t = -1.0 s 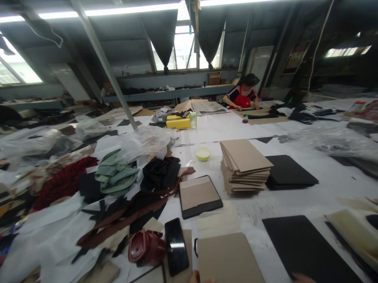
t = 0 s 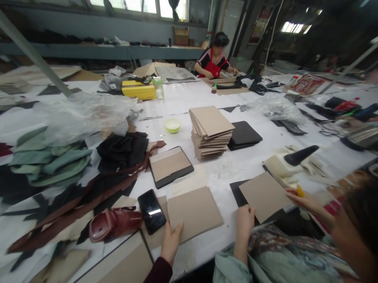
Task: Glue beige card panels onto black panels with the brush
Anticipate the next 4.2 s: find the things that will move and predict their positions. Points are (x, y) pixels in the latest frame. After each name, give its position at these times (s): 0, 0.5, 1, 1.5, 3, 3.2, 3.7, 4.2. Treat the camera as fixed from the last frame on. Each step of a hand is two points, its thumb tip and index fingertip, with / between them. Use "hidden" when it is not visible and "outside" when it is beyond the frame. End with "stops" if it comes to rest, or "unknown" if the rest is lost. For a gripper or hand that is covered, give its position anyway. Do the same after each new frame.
thin bunch of beige card panels: (194, 214) (193, 214) (191, 212) (192, 213) (196, 238) (197, 244) (193, 241) (198, 234)
left hand: (180, 222)/(176, 217) (179, 221)/(172, 213) (180, 221)/(168, 210) (179, 220)/(176, 218) (176, 223)/(182, 222) (178, 228)/(182, 224) (162, 233)/(175, 228) (258, 188)/(260, 189)
right hand: (233, 206)/(230, 210) (204, 243)/(206, 224) (207, 207)/(214, 199) (208, 203)/(214, 199) (206, 227)/(205, 220) (209, 231)/(207, 224) (218, 214)/(218, 201) (238, 185)/(239, 173)

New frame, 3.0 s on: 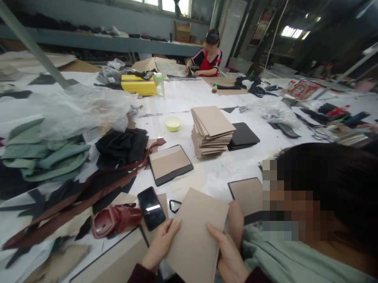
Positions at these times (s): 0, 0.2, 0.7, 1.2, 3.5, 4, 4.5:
thin bunch of beige card panels: (198, 234) (198, 240) (195, 238) (198, 231) hidden (200, 197) (203, 204)
left hand: (180, 221)/(184, 219) (182, 225)/(184, 221) (166, 230)/(178, 225) (257, 188)/(259, 189) unknown
right hand: (210, 224)/(207, 218) (212, 229)/(209, 221) (220, 212)/(219, 200) (239, 185)/(240, 174) (238, 194)/(236, 195) (187, 180)/(186, 181) (184, 172)/(185, 175)

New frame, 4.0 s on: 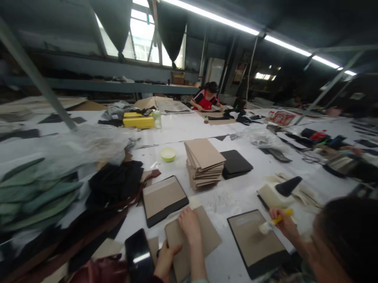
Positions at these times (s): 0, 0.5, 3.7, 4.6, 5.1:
thin bunch of beige card panels: (195, 240) (198, 249) (197, 245) stops
black panel: (236, 162) (236, 162) (236, 162) (235, 153) (234, 146)
right hand: (178, 220)/(177, 222) (176, 210)/(177, 214) (224, 169)/(226, 168) unknown

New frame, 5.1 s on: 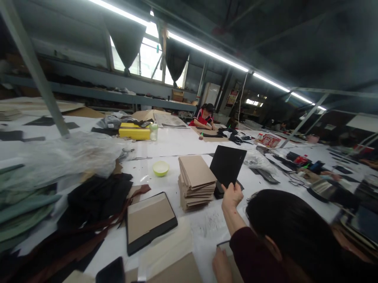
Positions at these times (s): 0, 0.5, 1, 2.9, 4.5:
thin bunch of beige card panels: (180, 272) (180, 272) hidden outside outside
black panel: (227, 166) (188, 262) outside outside outside
left hand: (218, 243)/(213, 235) outside outside outside outside
right hand: (232, 180)/(230, 180) outside outside (253, 236)/(248, 241) (199, 223)/(207, 229)

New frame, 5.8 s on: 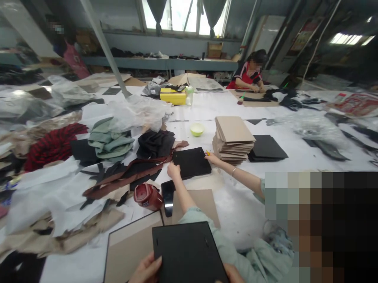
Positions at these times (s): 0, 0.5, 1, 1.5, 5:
black panel: (188, 253) (195, 238) (231, 234) (244, 204) (245, 208)
yellow-handled glue brush: (208, 155) (208, 155) (208, 155) (208, 155) (363, 197)

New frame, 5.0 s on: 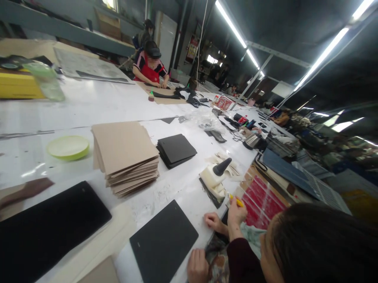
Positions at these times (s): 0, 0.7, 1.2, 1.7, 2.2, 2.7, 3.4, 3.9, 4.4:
thin bunch of beige card panels: (102, 274) (102, 274) (102, 274) (102, 274) (102, 274) (102, 274) (102, 274) (102, 274) outside
yellow-handled glue brush: (237, 201) (242, 192) (199, 242) hidden hidden hidden hidden hidden hidden
left hand: (199, 255)/(206, 251) (192, 258)/(198, 250) outside outside outside outside outside outside outside
right hand: (233, 195)/(233, 198) (211, 207)/(214, 211) (153, 276)/(152, 263) outside/(118, 268) unknown

